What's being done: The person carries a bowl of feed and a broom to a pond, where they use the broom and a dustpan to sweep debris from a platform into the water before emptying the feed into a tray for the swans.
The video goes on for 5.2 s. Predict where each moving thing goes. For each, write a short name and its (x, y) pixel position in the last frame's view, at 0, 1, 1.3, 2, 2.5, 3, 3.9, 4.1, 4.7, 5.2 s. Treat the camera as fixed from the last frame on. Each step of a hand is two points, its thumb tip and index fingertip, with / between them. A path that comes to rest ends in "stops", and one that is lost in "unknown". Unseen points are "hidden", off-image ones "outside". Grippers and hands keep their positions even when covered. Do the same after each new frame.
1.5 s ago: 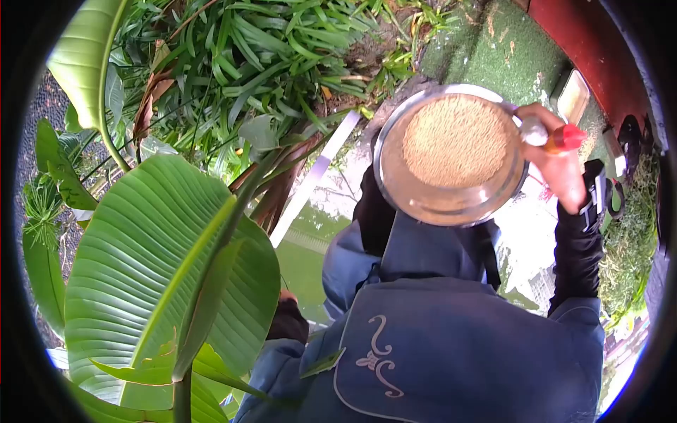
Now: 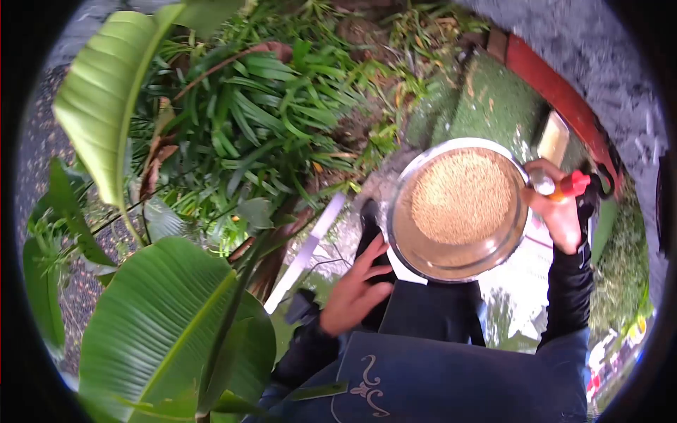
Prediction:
round metal bowl of feed: (458, 209) (239, 128) (252, 134) (549, 317) hidden hidden hidden hidden hidden hidden
purple dustpan with white handle: (544, 185) (437, 154) (444, 153) (600, 303) (615, 300) (603, 266) (574, 265) (571, 258) (555, 219) (542, 226)
purple broom with yellow handle: (571, 185) (470, 189) (479, 194) (577, 340) (613, 337) (581, 272) (548, 269) (542, 264) (528, 229) (510, 239)
left hand: (391, 286)/(377, 239) (252, 149)/(251, 145) (266, 158)/(264, 155) (523, 269)/(511, 277) (587, 292)/(577, 304) (575, 281)/(569, 282) (558, 148)/(558, 139) (558, 135)/(555, 128) (542, 169)/(537, 166) (544, 157)/(533, 153)
right hand: (526, 196)/(525, 176) (527, 186)/(532, 187) (529, 203)/(535, 202) (577, 346)/(581, 345) (612, 337)/(619, 331) (578, 312)/(585, 301) (546, 285)/(541, 277) (539, 282)/(534, 275) (540, 247)/(532, 241) (526, 272)/(522, 266)

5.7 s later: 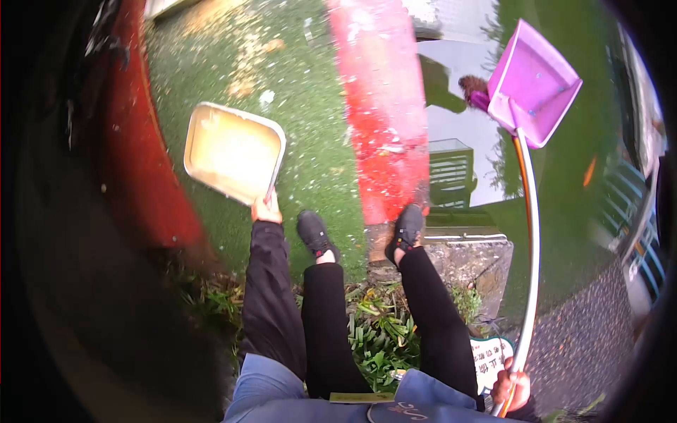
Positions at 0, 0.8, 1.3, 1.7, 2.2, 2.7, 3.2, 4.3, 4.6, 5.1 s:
purple dustpan with white handle: (529, 90) (571, 276) (582, 286) (569, 284) (546, 284) (566, 256) (582, 97) hidden hidden (242, 11)
purple broom with yellow handle: (530, 243) (525, 353) (531, 357) (519, 341) (503, 330) (521, 325) (542, 307) outside outside (470, 78)
rectangular metal tray: (235, 152) (516, 209) (521, 222) (481, 274) (464, 282) stops
rectangular metal tray: (169, 5) (169, 5) (169, 5) (169, 5) (169, 5) (169, 5) (169, 5) (169, 5) outside (270, 115)
left hand: (270, 192)/(268, 192) (482, 215)/(486, 231) (492, 254)/(495, 261) (464, 267)/(461, 266) (453, 276)/(452, 269) (454, 267)/(453, 253) (337, 287)/(327, 271) (261, 314)/(260, 302) (261, 303)/(260, 291) (239, 184)/(218, 183)
right hand: (514, 375)/(509, 365) (501, 399)/(497, 393) (502, 405)/(499, 398) (491, 384)/(488, 377) (475, 379)/(472, 374) (484, 390)/(480, 392) outside outside (289, 18)/outside (522, 299)/(523, 282)

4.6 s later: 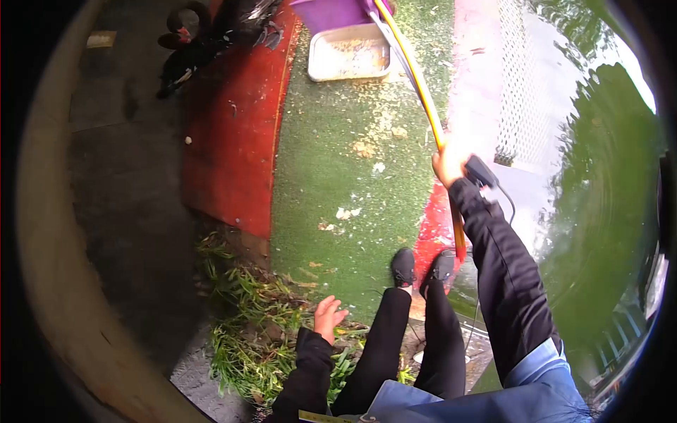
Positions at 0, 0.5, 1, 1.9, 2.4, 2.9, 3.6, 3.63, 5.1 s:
purple dustpan with white handle: (344, 13) (409, 125) (547, 170) (568, 331) (545, 325) (546, 333) (533, 290) (529, 284) (453, 168)
purple broom with yellow handle: (425, 95) (506, 230) (544, 290) (504, 399) (491, 386) (488, 387) (490, 387) (489, 388) (557, 346)
rectangular metal tray: (350, 54) (384, 188) (396, 193) (467, 359) (444, 363) (453, 370) (444, 374) stops
left hand: (335, 304)/(334, 296) (345, 223)/(329, 213) (352, 212)/(348, 208) (451, 344)/(456, 336) (440, 354)/(440, 350) (447, 365)/(452, 357) (479, 336)/(476, 337) (479, 329)/(476, 329) (368, 382)/(364, 379)
right hand: (436, 156)/(445, 143) (485, 348)/(489, 340) (498, 366)/(501, 355) outside (450, 417)/(450, 411) (453, 415)/(453, 407) (461, 412)/(461, 408) (461, 412)/(460, 409) outside/(496, 422)

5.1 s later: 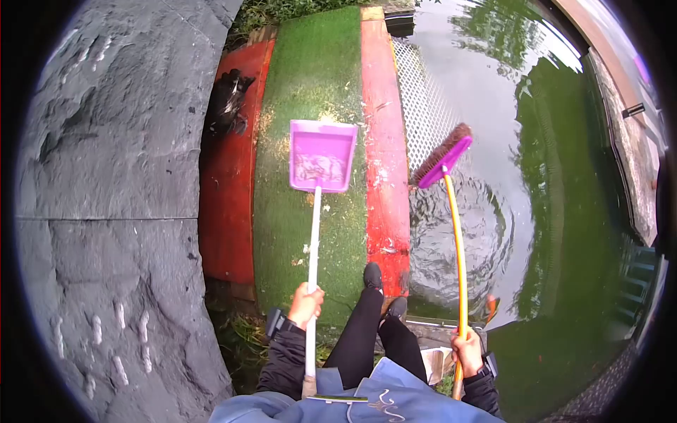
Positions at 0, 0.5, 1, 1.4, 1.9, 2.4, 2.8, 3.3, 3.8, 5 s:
purple dustpan with white handle: (322, 161) (271, 157) (281, 116) (254, 165) (265, 179) (429, 139) (459, 212) (458, 239) (429, 196) (262, 171)
purple broom with yellow handle: (460, 249) (422, 227) (424, 199) (341, 132) (458, 221) (471, 313) (472, 312) (484, 305) (502, 253) (357, 167)
left hand: (322, 292)/(319, 291) (287, 216)/(287, 220) (300, 229)/(290, 227) (299, 264)/(292, 265) (304, 277)/(299, 277) (385, 255)/(379, 247) (434, 256)/(429, 253) (422, 270)/(417, 268) (372, 299)/(377, 295) (275, 227)/(273, 231)
right hand: (454, 339)/(456, 333) (428, 315)/(429, 310) (445, 280)/(451, 270) (375, 157)/(377, 159) (511, 285)/(511, 268) (463, 361)/(464, 355) (449, 366)/(451, 362) (463, 356)/(465, 351) (489, 328)/(495, 320) (408, 210)/(402, 194)

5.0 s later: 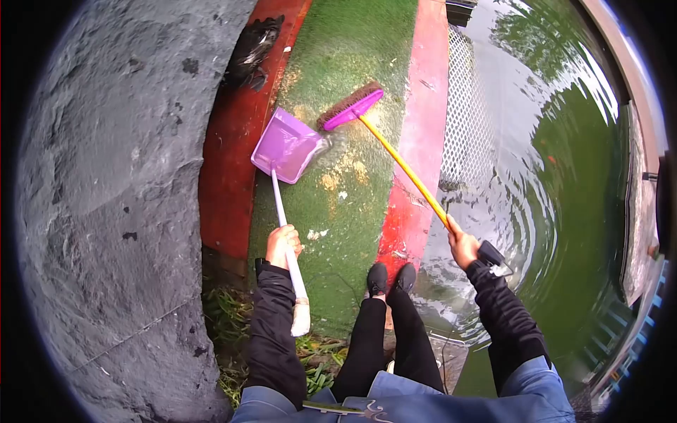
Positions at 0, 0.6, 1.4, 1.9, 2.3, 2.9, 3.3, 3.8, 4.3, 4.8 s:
purple dustpan with white handle: (286, 148) (270, 119) (288, 135) (305, 141) (370, 112) (503, 211) (466, 261) (475, 252) (389, 210) (283, 231)
purple broom with yellow handle: (404, 167) (420, 187) (458, 193) (459, 110) (478, 252) (466, 340) (476, 342) (505, 321) (490, 270) (364, 224)
left hand: (291, 225)/(288, 230) (296, 244)/(289, 236) (308, 257)/(301, 250) (317, 271)/(312, 266) (349, 260)/(343, 250) (445, 277)/(443, 269) (437, 289)/(433, 293) (409, 314)/(412, 310) (345, 369)/(353, 356) (289, 326)/(291, 321)
right hand: (452, 234)/(450, 214) (470, 256)/(469, 237) (497, 268)/(499, 250) (484, 175)/(486, 167) (492, 333)/(500, 318) (443, 400)/(443, 395) (450, 397)/(449, 394) (479, 383)/(482, 377) (484, 348)/(493, 337) (404, 290)/(405, 274)

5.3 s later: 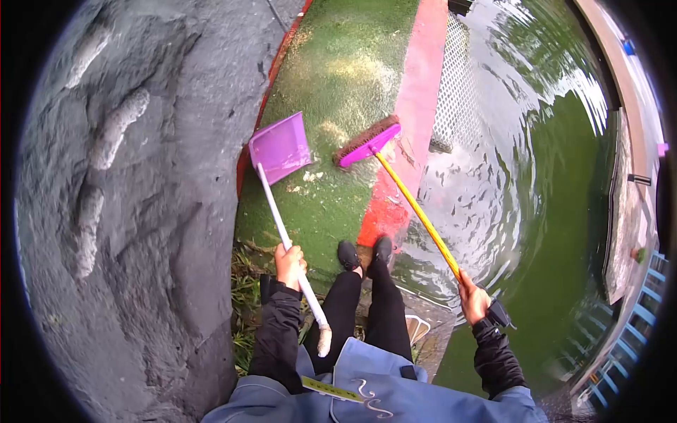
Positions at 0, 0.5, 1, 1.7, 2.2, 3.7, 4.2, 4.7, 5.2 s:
purple dustpan with white handle: (278, 150) (248, 182) (250, 197) (277, 179) (450, 157) (437, 181) (295, 167) (259, 225) (258, 214)
purple broom with yellow handle: (417, 208) (353, 212) (420, 254) (432, 283) (464, 304) (490, 257) (361, 172) (355, 213) (377, 245)
left hand: (297, 249)/(293, 248) (285, 267)/(280, 268) (289, 271)/(286, 273) (300, 261)/(295, 261) (399, 265)/(396, 253) (368, 307)/(376, 297) (286, 304)/(291, 292) (268, 306)/(270, 302) (277, 297)/(275, 292)
right hand: (462, 285)/(463, 268) (404, 260)/(400, 246) (471, 331)/(473, 315) (463, 356)/(468, 343) (447, 351)/(450, 346) (463, 327)/(469, 320) (405, 244)/(406, 229) (416, 262)/(414, 249) (439, 313)/(441, 298)

